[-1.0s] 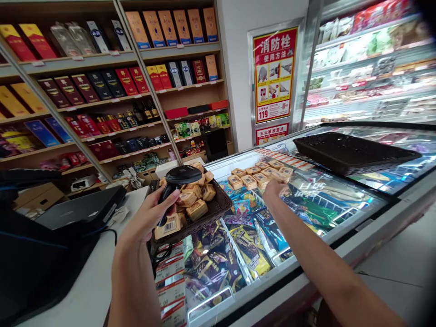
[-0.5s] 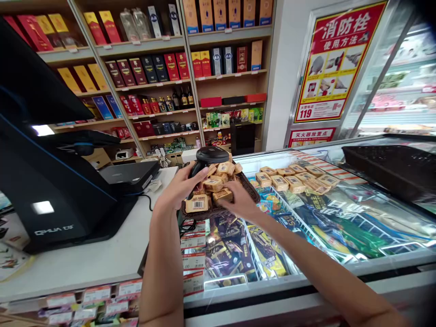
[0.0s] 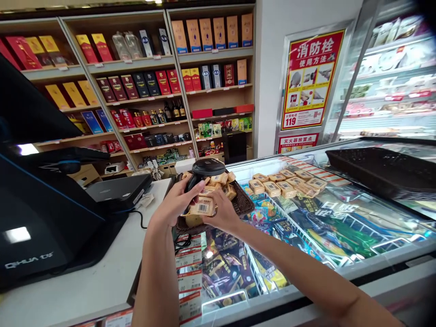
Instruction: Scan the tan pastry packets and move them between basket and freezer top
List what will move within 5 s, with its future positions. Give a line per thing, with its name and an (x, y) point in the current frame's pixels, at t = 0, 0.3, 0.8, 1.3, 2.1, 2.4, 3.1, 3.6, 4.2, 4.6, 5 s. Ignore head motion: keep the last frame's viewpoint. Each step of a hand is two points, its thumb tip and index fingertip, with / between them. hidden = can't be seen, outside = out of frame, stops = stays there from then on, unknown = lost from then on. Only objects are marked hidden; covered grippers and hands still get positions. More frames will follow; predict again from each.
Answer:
black handheld barcode scanner: (205, 171) (212, 170) (233, 176) (232, 175) (230, 173) (215, 170) (197, 170) (222, 174) (237, 179) (224, 173) (223, 172)
tan pastry packet: (202, 207) (240, 185) (258, 180) (275, 180) (295, 192) stops
tan pastry packet: hidden hidden hidden hidden hidden (216, 191) (208, 197) (263, 181) (269, 178) (273, 194) (279, 199)
left hand: (208, 183)/(202, 189) (215, 182)/(209, 189) (238, 187)/(226, 196) (234, 187)/(223, 196) (232, 185)/(221, 194) (218, 182)/(210, 190) (201, 178)/(196, 187) (222, 186)/(217, 195) (240, 190)/(231, 199) (226, 186)/(219, 192) (223, 184)/(215, 193)
right hand: (204, 215)/(205, 198) (242, 196)/(245, 182) (256, 189)/(263, 176) (268, 184)/(282, 179) (287, 188)/(307, 186) (260, 189)/(266, 178) (216, 205)/(221, 192) (266, 183)/(262, 176) (272, 180)/(265, 169) (260, 197)/(270, 186) (266, 193)/(272, 191)

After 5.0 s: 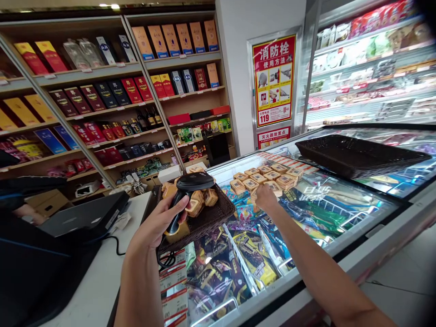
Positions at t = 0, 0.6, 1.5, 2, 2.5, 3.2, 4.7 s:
black handheld barcode scanner: (192, 184) (157, 187) (202, 190) (203, 189) (202, 189) (175, 185) (180, 183)
tan pastry packet: (195, 204) (177, 214) (234, 187) (234, 187) (245, 185) hidden hidden
tan pastry packet: hidden hidden hidden hidden hidden (188, 214) (208, 176)
left hand: (192, 198)/(188, 207) (161, 198)/(161, 205) (202, 203)/(198, 213) (205, 200)/(198, 212) (203, 201)/(197, 211) (178, 197)/(175, 206) (185, 192)/(181, 202)
right hand: (247, 194)/(252, 191) (190, 219)/(193, 203) (234, 195)/(240, 184) (234, 196)/(239, 185) (245, 191)/(252, 182) (236, 191)/(239, 189) (218, 185)/(218, 173)

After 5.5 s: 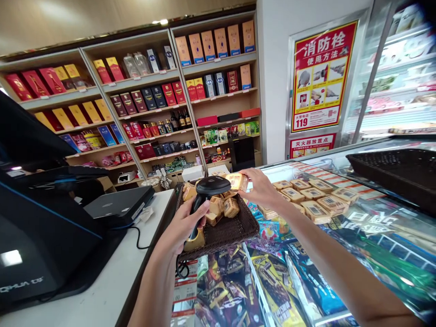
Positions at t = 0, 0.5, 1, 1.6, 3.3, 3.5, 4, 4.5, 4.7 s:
black handheld barcode scanner: (209, 189) (217, 186) (225, 190) (193, 185) (218, 188) (205, 186) (202, 187) (225, 195) (232, 200)
tan pastry packet: (236, 181) (299, 161) (361, 188) (350, 196) hidden hidden hidden hidden hidden
tan pastry packet: hidden hidden hidden (231, 206) (364, 209) stops
tan pastry packet: hidden hidden hidden hidden (232, 209) (232, 209) (225, 211) (260, 200) (269, 203)
left hand: (213, 201)/(208, 212) (219, 202)/(213, 210) (229, 204)/(220, 212) (199, 196)/(195, 204) (226, 201)/(217, 207) (212, 197)/(206, 205) (209, 199)/(206, 203) (228, 209)/(222, 218) (235, 215)/(228, 224)
right hand: (242, 190)/(240, 175) (291, 168)/(307, 159) (353, 191)/(369, 184) (264, 180)/(267, 175) (345, 206)/(365, 197) (302, 194)/(306, 185) (233, 220)/(229, 200) (259, 210)/(263, 185) (267, 215)/(267, 186)

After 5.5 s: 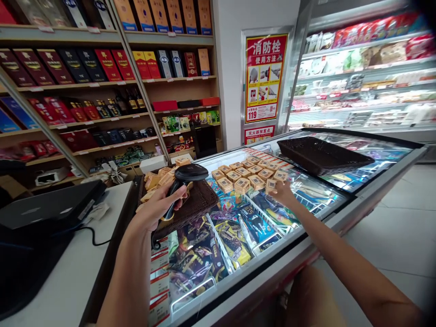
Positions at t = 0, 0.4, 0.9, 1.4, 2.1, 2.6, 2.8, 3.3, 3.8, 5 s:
black handheld barcode scanner: (187, 176) (157, 170) (160, 171) (181, 176) (191, 178) (179, 175) (158, 172) (152, 173) (176, 175) (173, 175)
tan pastry packet: hidden hidden (181, 185) (212, 174) (237, 187) (251, 193) (245, 194) stops
tan pastry packet: hidden hidden hidden hidden hidden hidden (172, 200) (168, 196) (201, 182) (224, 170)
left hand: (189, 187)/(184, 197) (161, 181)/(158, 189) (164, 182)/(161, 191) (186, 186)/(179, 196) (192, 190)/(185, 199) (181, 187)/(177, 197) (161, 184)/(158, 193) (154, 184)/(153, 194) (180, 186)/(175, 196) (177, 185)/(172, 194)
right hand: (269, 192)/(272, 183) (202, 191)/(200, 181) (193, 189)/(191, 182) (213, 186)/(219, 174) (236, 194)/(241, 184) (259, 195)/(253, 189) (229, 191)/(226, 185) (171, 199)/(176, 188) (211, 188)/(210, 173) (225, 172)/(229, 168)

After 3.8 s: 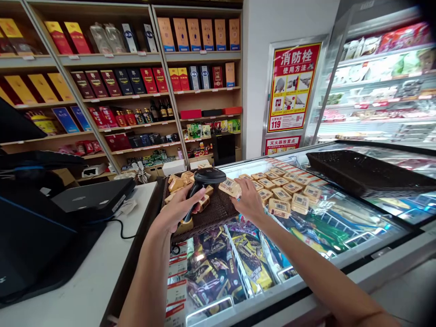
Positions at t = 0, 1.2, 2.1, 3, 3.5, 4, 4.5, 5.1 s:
black handheld barcode scanner: (206, 179) (202, 178) (189, 174) (208, 181) (205, 179) (186, 176) (183, 177) (197, 179)
tan pastry packet: (230, 188) (248, 178) stops
tan pastry packet: hidden hidden (204, 181) (235, 173) (264, 171) (257, 176) stops
tan pastry packet: hidden (201, 202) (201, 202) (201, 202) (201, 202) (201, 202) (199, 203) (213, 201)
left hand: (210, 190)/(202, 199) (207, 189)/(199, 197) (193, 184)/(190, 193) (209, 191)/(201, 201) (205, 190)/(201, 199) (189, 185)/(184, 194) (188, 185)/(184, 195) (201, 187)/(196, 196)
right hand: (234, 195)/(234, 180) (248, 180)/(252, 176) (201, 186)/(210, 170) (240, 185)/(231, 161) (260, 171)/(267, 168) (237, 179)/(238, 175) (197, 209)/(202, 195) (209, 208)/(209, 196)

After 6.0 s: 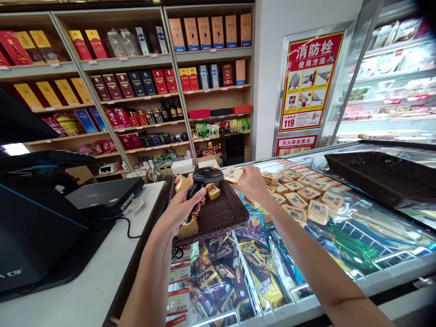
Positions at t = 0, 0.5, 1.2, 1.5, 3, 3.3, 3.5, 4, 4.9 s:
black handheld barcode scanner: (204, 178) (200, 177) (188, 179) (195, 179) (205, 179) (190, 177) (189, 177) (196, 178) (216, 178)
tan pastry packet: (234, 174) (250, 187) (249, 188) (249, 188) (249, 188) (249, 188) (249, 188) (249, 188) hidden
tan pastry packet: hidden hidden (183, 215) (209, 196) (269, 185) stops
tan pastry packet: (188, 228) (188, 228) (188, 228) (188, 228) (188, 228) (188, 228) (187, 229) (224, 185) (240, 175)
left hand: (210, 188)/(204, 195) (205, 188)/(198, 196) (196, 191)/(186, 199) (201, 189)/(197, 194) (208, 189)/(201, 198) (195, 188)/(190, 198) (193, 187)/(188, 198) (201, 188)/(196, 196) (221, 191)/(215, 198)
right hand: (236, 183)/(241, 173) (251, 188)/(254, 180) (178, 225)/(180, 210) (209, 206)/(215, 193) (274, 185)/(272, 178) (233, 192)/(231, 186) (196, 225)/(189, 218) (226, 183)/(230, 180) (238, 183)/(240, 171)

